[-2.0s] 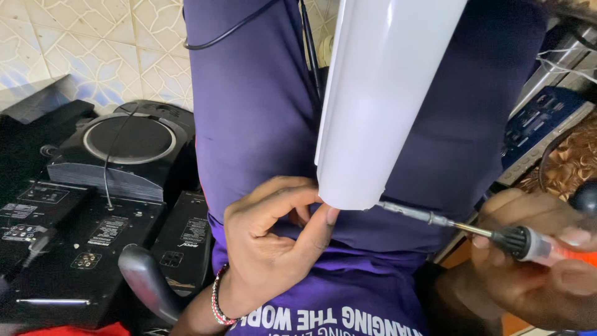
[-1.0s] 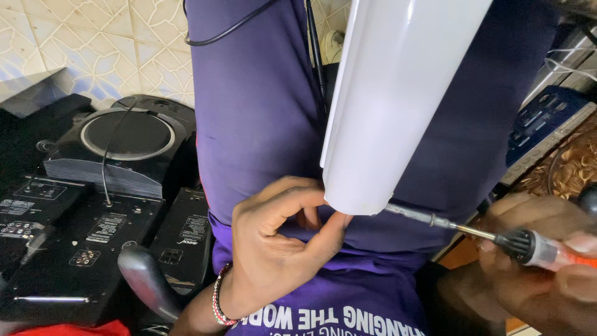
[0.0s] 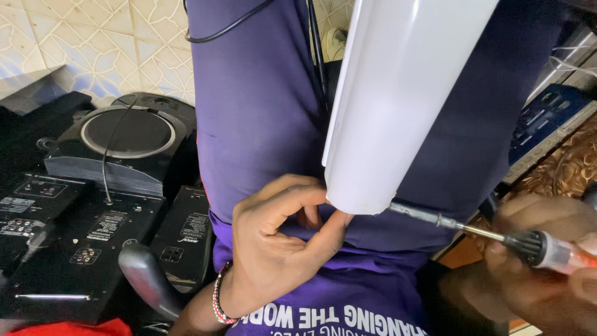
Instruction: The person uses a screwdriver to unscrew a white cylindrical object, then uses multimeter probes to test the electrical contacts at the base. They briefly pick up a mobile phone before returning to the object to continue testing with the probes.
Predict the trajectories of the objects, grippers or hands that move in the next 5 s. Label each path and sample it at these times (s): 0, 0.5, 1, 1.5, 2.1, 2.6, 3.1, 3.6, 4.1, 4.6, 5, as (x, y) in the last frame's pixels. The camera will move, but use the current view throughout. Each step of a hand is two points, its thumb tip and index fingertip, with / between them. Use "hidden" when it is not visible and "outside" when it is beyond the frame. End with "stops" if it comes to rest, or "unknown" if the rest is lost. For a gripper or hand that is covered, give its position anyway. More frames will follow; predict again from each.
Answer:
screwdriver-like soldering iron with orange handle: (518, 244) (546, 298) (528, 221) (519, 212) (520, 213) (524, 214) (526, 215) (527, 222) stops
right hand: (505, 239)/(528, 242) (534, 284)/(544, 292) (590, 229)/(515, 240) (585, 215)/(518, 230) outside/(524, 222) (569, 197)/(519, 220) outside/(535, 226) (437, 272)/(544, 219) (544, 220)/(507, 231) (528, 216)/(519, 226) (590, 258)/(526, 242)

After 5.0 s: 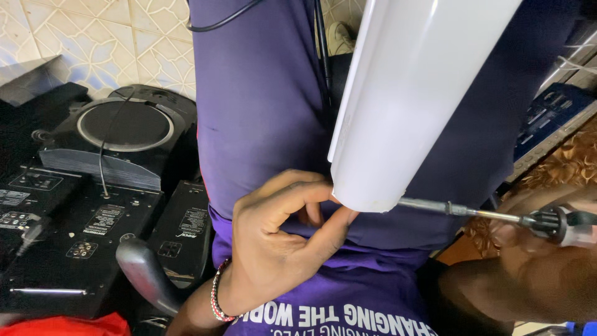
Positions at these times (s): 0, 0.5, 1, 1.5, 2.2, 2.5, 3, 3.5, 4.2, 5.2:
white cylindrical lamp tube: (406, 93) (406, 96) (403, 95) (408, 88) (418, 70) (422, 71) (405, 77) (414, 80) (420, 96) (421, 100)
screwdriver-like soldering iron with orange handle: (534, 221) (535, 223) (541, 227) (565, 254) (560, 272) (533, 280) (526, 282) (524, 282) (531, 251) (533, 251)
left hand: (354, 207)/(341, 196) (356, 205)/(341, 196) (354, 205)/(339, 196) (352, 211)/(340, 198) (341, 205)/(352, 198) (339, 210)/(354, 207) (338, 206)/(336, 239) (345, 210)/(353, 220) (344, 212)/(344, 204) (340, 213)/(340, 203)
right hand: (596, 257)/(529, 240) (548, 206)/(530, 229) (513, 208)/(525, 227) outside/(558, 247) (554, 246)/(543, 254) (513, 259)/(541, 264) (518, 266)/(515, 264) (519, 263)/(508, 264) (573, 272)/(564, 224) (518, 260)/(534, 245)

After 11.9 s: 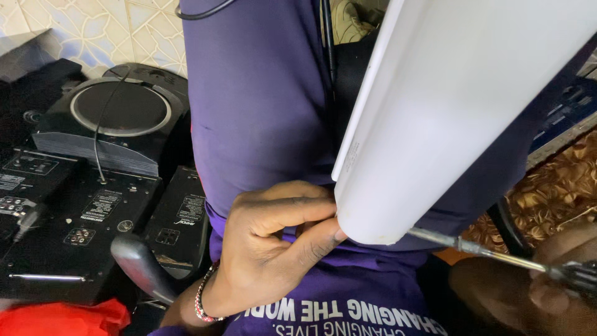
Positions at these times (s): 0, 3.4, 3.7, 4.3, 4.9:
white cylindrical lamp tube: (448, 107) outside stops
black multimeter probe: hidden hidden (283, 101) (115, 185) (276, 184)
left hand: (348, 224)/(349, 214) outside (307, 132)/(295, 95) (145, 163)/(175, 98) (241, 91)/(282, 130)

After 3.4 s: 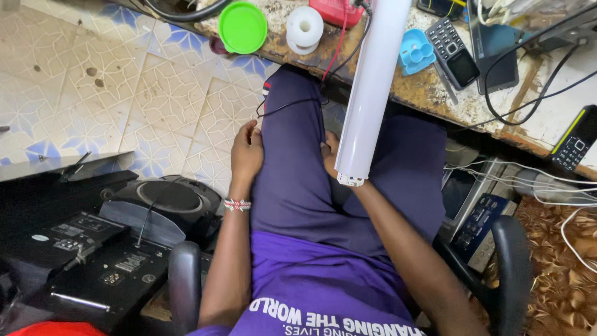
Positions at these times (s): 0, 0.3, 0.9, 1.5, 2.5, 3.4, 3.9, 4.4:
white cylindrical lamp tube: (373, 84) (373, 84) (373, 84) (373, 84) (373, 84) (367, 124) stops
black multimeter probe: hidden (301, 162) (240, 171) (292, 205) (220, 227) (314, 171) (326, 198) (325, 209)
red multimeter probe: hidden hidden hidden hidden (527, 255) (383, 209) (362, 249) (359, 242)
left hand: (259, 129)/(254, 120) (311, 171)/(306, 161) (256, 162)/(272, 143) (284, 158)/(299, 176) (213, 199)/(225, 221) (337, 158)/(345, 154) (268, 178)/(293, 191) (310, 235)/(306, 248)
right hand: (326, 141)/(329, 125) (311, 180)/(304, 161) (319, 123)/(323, 120) (332, 162)/(319, 156) (521, 216)/(504, 202) (366, 176)/(369, 178) (326, 248)/(330, 214) (325, 246)/(334, 208)

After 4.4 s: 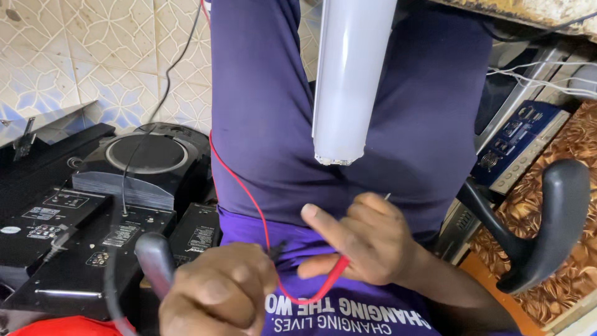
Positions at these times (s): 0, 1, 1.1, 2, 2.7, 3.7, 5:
white cylindrical lamp tube: (350, 77) (350, 77) (350, 77) (347, 77) (347, 77) (346, 78) (348, 64)
black multimeter probe: (275, 252) (270, 195) (272, 197) (270, 197) stops
red multimeter probe: (345, 261) (423, 226) (414, 228) (426, 185) (432, 182) stops
left hand: (239, 334)/outside (329, 185)/(319, 178) (331, 185)/(318, 178) (329, 175)/(315, 167) stops
right hand: (297, 265)/(305, 213) (392, 227)/(390, 195) (381, 225)/(379, 198) (379, 175)/(385, 161) stops

